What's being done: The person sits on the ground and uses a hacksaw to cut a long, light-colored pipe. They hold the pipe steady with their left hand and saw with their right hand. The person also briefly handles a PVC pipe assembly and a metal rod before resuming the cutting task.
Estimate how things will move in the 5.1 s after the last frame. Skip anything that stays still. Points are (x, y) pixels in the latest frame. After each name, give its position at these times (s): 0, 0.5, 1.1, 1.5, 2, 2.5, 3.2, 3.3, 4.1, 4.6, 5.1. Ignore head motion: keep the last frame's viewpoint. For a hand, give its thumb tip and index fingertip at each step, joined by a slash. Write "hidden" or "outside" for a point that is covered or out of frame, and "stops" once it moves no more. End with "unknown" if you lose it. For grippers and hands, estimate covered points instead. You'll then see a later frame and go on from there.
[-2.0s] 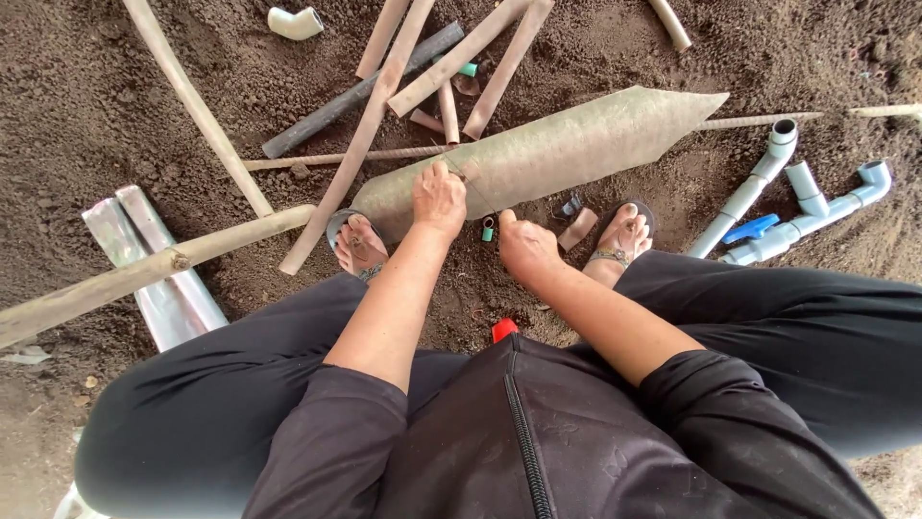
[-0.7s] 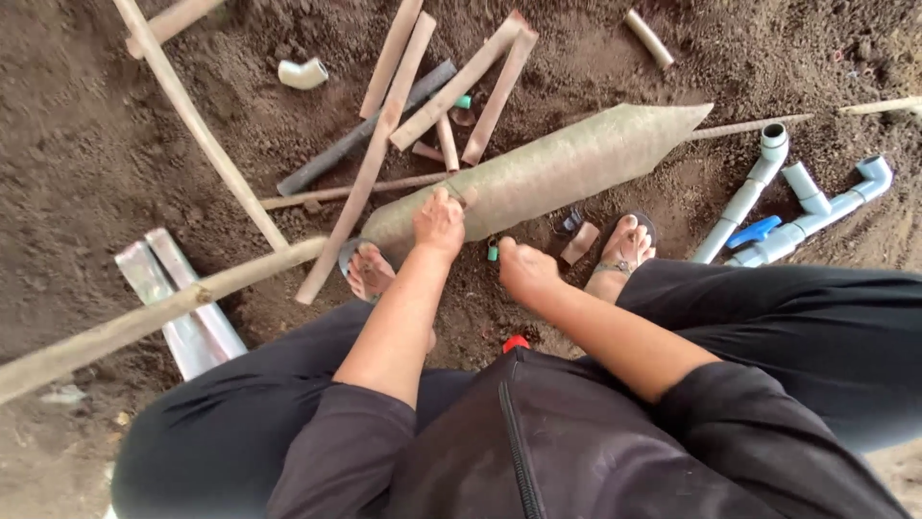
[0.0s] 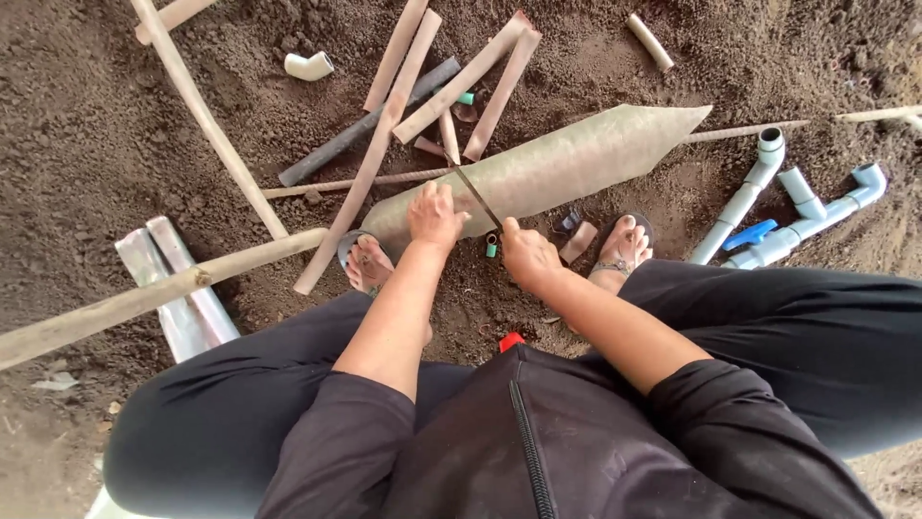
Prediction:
thin hacksaw blade: (477, 195) (470, 195) (471, 195) (470, 203) (478, 213) (464, 195) (452, 183) (455, 185) (436, 168) (445, 173) (493, 195)
short pinkish-brown hose piece: (462, 206) (457, 200) (459, 194) stops
right hand: (507, 239)/(509, 233) (504, 245)/(513, 245) (509, 245)/(514, 247) (511, 250)/(515, 250) (515, 248)/(514, 245) (509, 245)/(512, 249) (488, 221)/(489, 219) (487, 223)/(486, 217) (483, 220)/(484, 215) (480, 216)/(485, 216) (520, 240)/(527, 237)

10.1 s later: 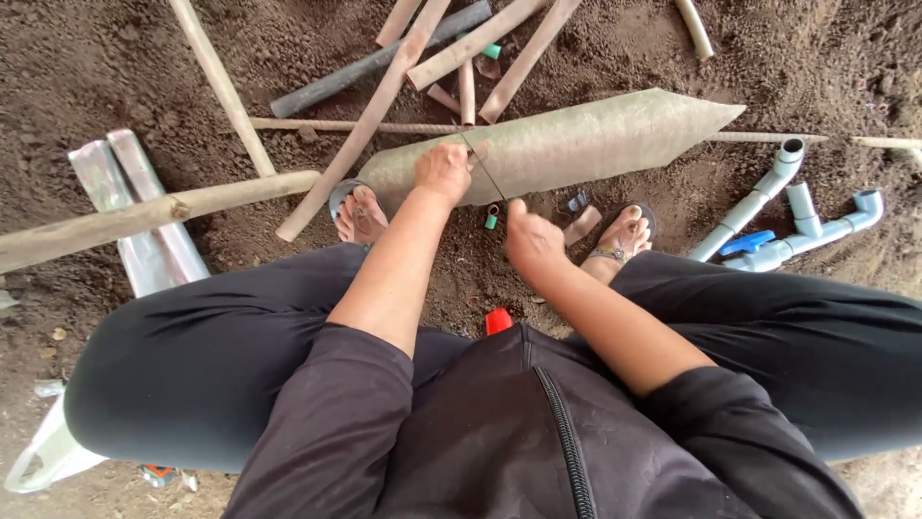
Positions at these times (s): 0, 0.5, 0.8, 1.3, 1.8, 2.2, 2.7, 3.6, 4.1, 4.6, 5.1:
thin hacksaw blade: (483, 166) (476, 149) (492, 191) (473, 158) (490, 184) (496, 176) (495, 174) (494, 187) (493, 188) (498, 195) (486, 182)
left hand: (469, 166)/(460, 167) (472, 168)/(462, 170) (471, 170)/(461, 173) (472, 172)/(461, 171) (479, 173)/(468, 188) (477, 186)/(460, 177) (479, 184)/(468, 172) (480, 181)/(469, 173) stops
right hand: (519, 230)/(519, 221) (507, 208)/(507, 191) (528, 245)/(526, 233) (512, 222)/(511, 207) (526, 245)/(529, 240) (532, 235)/(534, 234) (528, 233)/(531, 230) (525, 235)/(525, 231) (520, 235)/(521, 231) (524, 244)/(525, 241) (517, 234)/(518, 228)

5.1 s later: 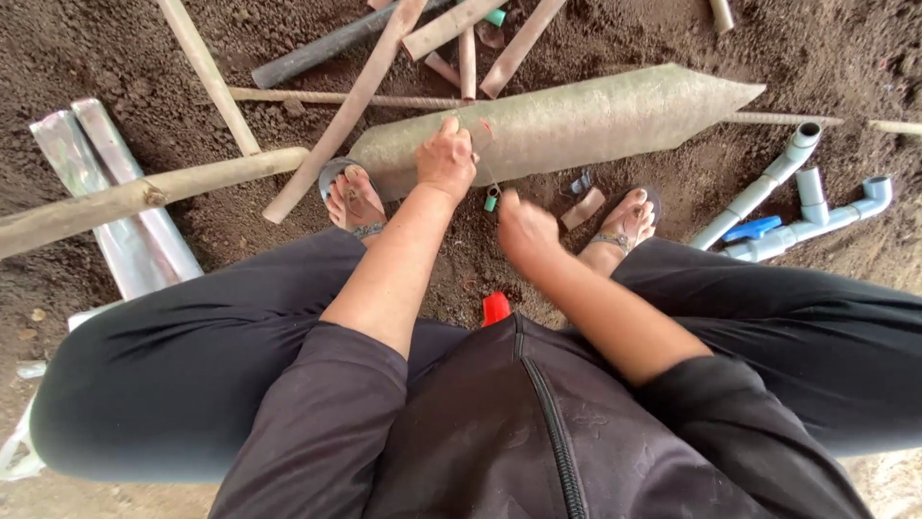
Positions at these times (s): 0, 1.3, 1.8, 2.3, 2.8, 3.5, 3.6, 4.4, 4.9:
thin hacksaw blade: (481, 161) (485, 158) (488, 158) (493, 182) (499, 173) (493, 164) (493, 164) (499, 188) (491, 156)
right hand: (511, 217)/(513, 210) (511, 216)/(515, 211) (515, 226)/(518, 224) (518, 246)/(522, 241) (527, 242)/(533, 242) (521, 231)/(528, 233) (522, 231)/(528, 232) (525, 244)/(524, 240) (515, 221)/(523, 223)

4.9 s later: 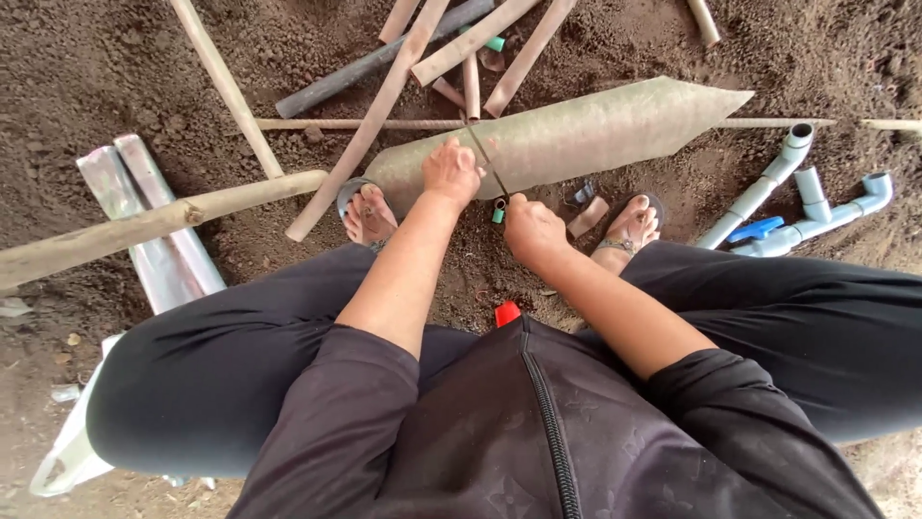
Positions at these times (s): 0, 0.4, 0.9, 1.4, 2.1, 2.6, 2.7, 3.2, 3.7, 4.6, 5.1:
thin hacksaw blade: (486, 157) (486, 161) (474, 146) (471, 140) (488, 178) (477, 165) (486, 159) (475, 122) (483, 113) (489, 238) (564, 143)
short pinkish-brown hose piece: (483, 151) (482, 151) (480, 148) (479, 151) (479, 146) (473, 149) (475, 153) (490, 149) (482, 176) (521, 322) (518, 242)
left hand: (481, 169)/(466, 165) (477, 169)/(464, 163) (475, 166)/(463, 160) (472, 164)/(463, 163) (472, 162)/(461, 162) (467, 164)/(455, 161) (472, 166)/(458, 161) (491, 175)/(478, 160) (489, 193)/(481, 174) (534, 344)/(525, 330) (517, 256)/(519, 237)
right hand: (514, 218)/(521, 219) (514, 217)/(522, 220) (505, 208)/(509, 207) (503, 196)/(506, 195) (515, 226)/(517, 224) (510, 223)/(511, 222) (511, 213)/(513, 213) (503, 184)/(503, 180) (499, 188)/(503, 178) (504, 338)/(515, 326) (530, 247)/(537, 242)

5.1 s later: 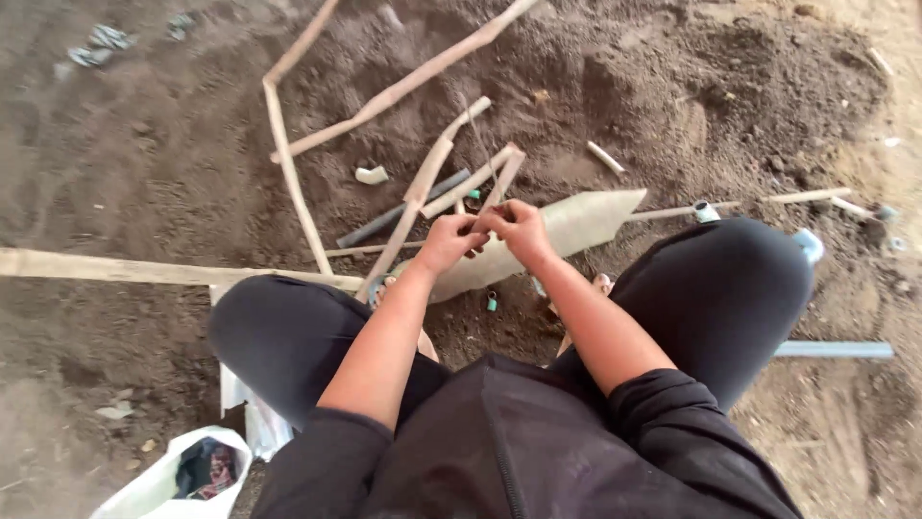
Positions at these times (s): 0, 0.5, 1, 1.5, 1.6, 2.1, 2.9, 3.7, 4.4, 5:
thin hacksaw blade: (483, 150) (470, 179) (490, 194) (486, 208) (479, 208) (486, 210) (482, 210) (482, 212) (495, 216) (473, 186)
short pinkish-brown hose piece: (481, 226) (448, 223) (452, 217) (463, 213) (461, 216) (465, 213) (465, 214) (468, 216) (473, 221) (464, 208)
left hand: (485, 240)/(485, 230) (451, 236)/(446, 225) (459, 225)/(448, 213) (474, 220)/(462, 209) (470, 221)/(457, 211) (471, 222)/(459, 211) (469, 224)/(458, 211) (472, 226)/(461, 214) (483, 227)/(470, 216) (469, 214)/(457, 203)
right hand: (485, 220)/(491, 220) (487, 224)/(485, 227) (496, 230)/(501, 231) (508, 239)/(512, 242) (504, 241)/(507, 244) (512, 243)/(511, 247) (509, 245)/(507, 249) (512, 248)/(509, 250) (514, 248)/(514, 251) (495, 234)/(497, 235)

